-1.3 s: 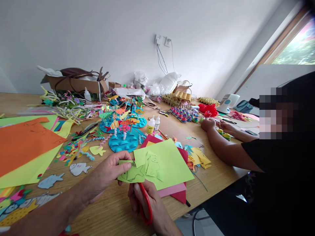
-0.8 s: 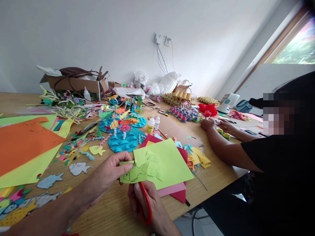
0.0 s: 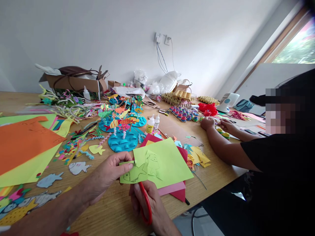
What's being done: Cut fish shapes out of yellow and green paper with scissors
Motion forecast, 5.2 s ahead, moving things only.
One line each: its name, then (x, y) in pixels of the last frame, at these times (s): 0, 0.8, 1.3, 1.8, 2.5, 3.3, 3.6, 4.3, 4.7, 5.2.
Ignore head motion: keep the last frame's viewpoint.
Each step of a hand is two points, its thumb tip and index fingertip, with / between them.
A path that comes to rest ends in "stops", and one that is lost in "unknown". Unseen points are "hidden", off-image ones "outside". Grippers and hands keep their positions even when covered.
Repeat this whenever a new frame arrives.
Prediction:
small green paper piece with fish drawing: (133, 173) (134, 175) (131, 177) (133, 171) (129, 170) (132, 172) (131, 172) (130, 168) (127, 169) (127, 169)
left hand: (138, 164)/(132, 169) (137, 165)/(131, 171) (137, 166)/(131, 169) (135, 159)/(133, 159) (137, 162)/(133, 164) (137, 164)/(134, 167) (140, 164)/(134, 169) (137, 162)/(141, 158) (138, 164)/(143, 158) (139, 166)/(145, 161)
right hand: (135, 181)/(128, 199) (135, 183)/(128, 200) (136, 183)/(132, 202) (140, 178)/(133, 197) (134, 181)/(127, 197) (138, 183)/(127, 197) (138, 182)/(130, 200) (138, 181)/(133, 198) (136, 185)/(131, 201) (137, 183)/(135, 202)

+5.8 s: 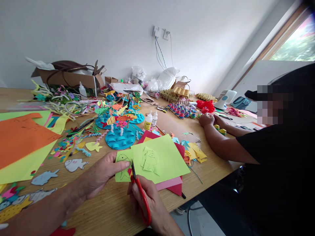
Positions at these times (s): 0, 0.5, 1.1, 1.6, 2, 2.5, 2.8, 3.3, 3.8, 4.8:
left hand: (136, 164)/(142, 161) (138, 163)/(144, 160) (137, 164)/(144, 160) (136, 166)/(141, 163) (134, 164)/(133, 161) (134, 164)/(133, 162) (133, 164)/(135, 162) (133, 166)/(138, 163) (135, 165)/(137, 162) (137, 165)/(143, 158)
right hand: (133, 183)/(129, 198) (133, 181)/(131, 198) (133, 180)/(133, 197) (131, 182)/(134, 199) (131, 183)/(135, 199) (130, 184)/(136, 199) (130, 183)/(134, 201) (129, 187)/(137, 200) (130, 184)/(134, 200) (134, 182)/(135, 200)

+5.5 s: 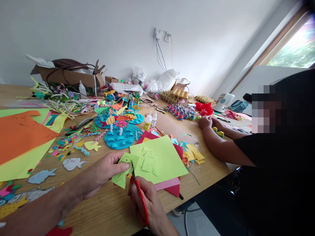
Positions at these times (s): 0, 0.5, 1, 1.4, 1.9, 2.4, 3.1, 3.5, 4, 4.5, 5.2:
red-handled scissors: (139, 192) (139, 191) (138, 192) (138, 192) (138, 192) (137, 193) (137, 193) (137, 194) (138, 197) (137, 201) (137, 206)
small green paper piece with fish drawing: (123, 168) (122, 169) (123, 170) (123, 171) (123, 171) (121, 173) (121, 174) (119, 176) (116, 180) (112, 184) (107, 190)
left hand: (136, 165)/(143, 161) (137, 165)/(142, 160) (138, 165)/(143, 163) (138, 167)/(143, 165) (137, 165)/(141, 166) (134, 169)/(134, 173) (137, 169)/(139, 171) (136, 171)/(138, 173) (132, 177)/(132, 182) (128, 179)/(128, 184) (124, 187)/(118, 196)
right hand: (133, 182)/(133, 199) (131, 182)/(133, 198) (130, 183)/(133, 200) (131, 183)/(133, 200) (130, 185)/(134, 200) (129, 187)/(135, 200) (129, 187)/(133, 200) (129, 187)/(135, 202) (129, 191)/(136, 204) (129, 194)/(138, 206) (126, 203)/(139, 211)

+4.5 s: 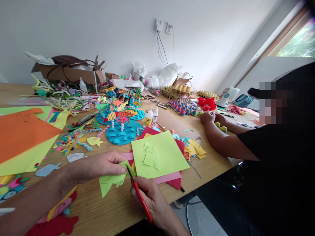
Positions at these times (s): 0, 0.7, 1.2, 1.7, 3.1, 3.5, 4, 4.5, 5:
red-handled scissors: (139, 193) (139, 198) (138, 197) (146, 173) (133, 175) stops
small green paper piece with fish drawing: (114, 177) (110, 182) (108, 184) (129, 147) (112, 146) stops
left hand: (129, 172)/(129, 177) (126, 180)/(120, 188) (122, 180)/(116, 187) (121, 146)/(128, 148) (125, 145)/(118, 158) (126, 145)/(119, 159) stops
right hand: (131, 186)/(140, 198) (128, 195)/(141, 202) (130, 196)/(142, 204) (140, 164)/(135, 181) (126, 166)/(122, 178) (127, 166)/(122, 180) (127, 168)/(124, 180) (125, 166)/(124, 179) (126, 168)/(126, 182)

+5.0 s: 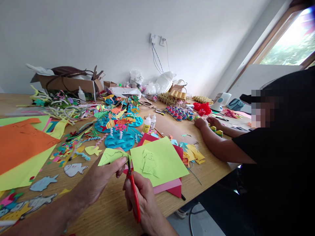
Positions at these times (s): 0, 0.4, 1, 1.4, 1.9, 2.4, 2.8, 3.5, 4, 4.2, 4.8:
red-handled scissors: (133, 186) (134, 186) (135, 187) (135, 188) (135, 189) stops
left hand: (126, 156)/(119, 169) (126, 156)/(119, 171) (126, 158)/(118, 172) (128, 159)/(117, 172) (127, 160)/(117, 173) (126, 162)/(116, 173) (126, 164)/(116, 173) (128, 163)/(115, 176) (128, 164)/(114, 176) (127, 165)/(113, 177) (127, 163)/(119, 169)
right hand: (126, 177)/(126, 193) (128, 178)/(124, 192) (126, 179)/(128, 194) (126, 181)/(130, 195) (125, 181)/(126, 196) (127, 183)/(127, 199) (127, 185)/(128, 201) (126, 184)/(129, 200) (126, 187)/(132, 202) stops

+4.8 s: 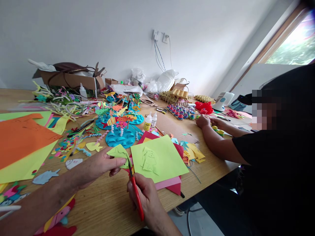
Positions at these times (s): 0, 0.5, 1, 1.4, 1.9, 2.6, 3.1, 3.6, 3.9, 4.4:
small green paper piece with fish drawing: (119, 154) (119, 154) (119, 156) (120, 157) (121, 158) (121, 158) (122, 159) (121, 160) (120, 161) (120, 163)
left hand: (127, 160)/(120, 165) (128, 158)/(118, 168) (129, 158)/(123, 163) (130, 159)/(125, 164) (131, 160)/(125, 166) (131, 160)/(124, 168) (132, 162)/(124, 168) (131, 163)/(123, 168) (131, 162)/(126, 161) (130, 167)/(126, 166)

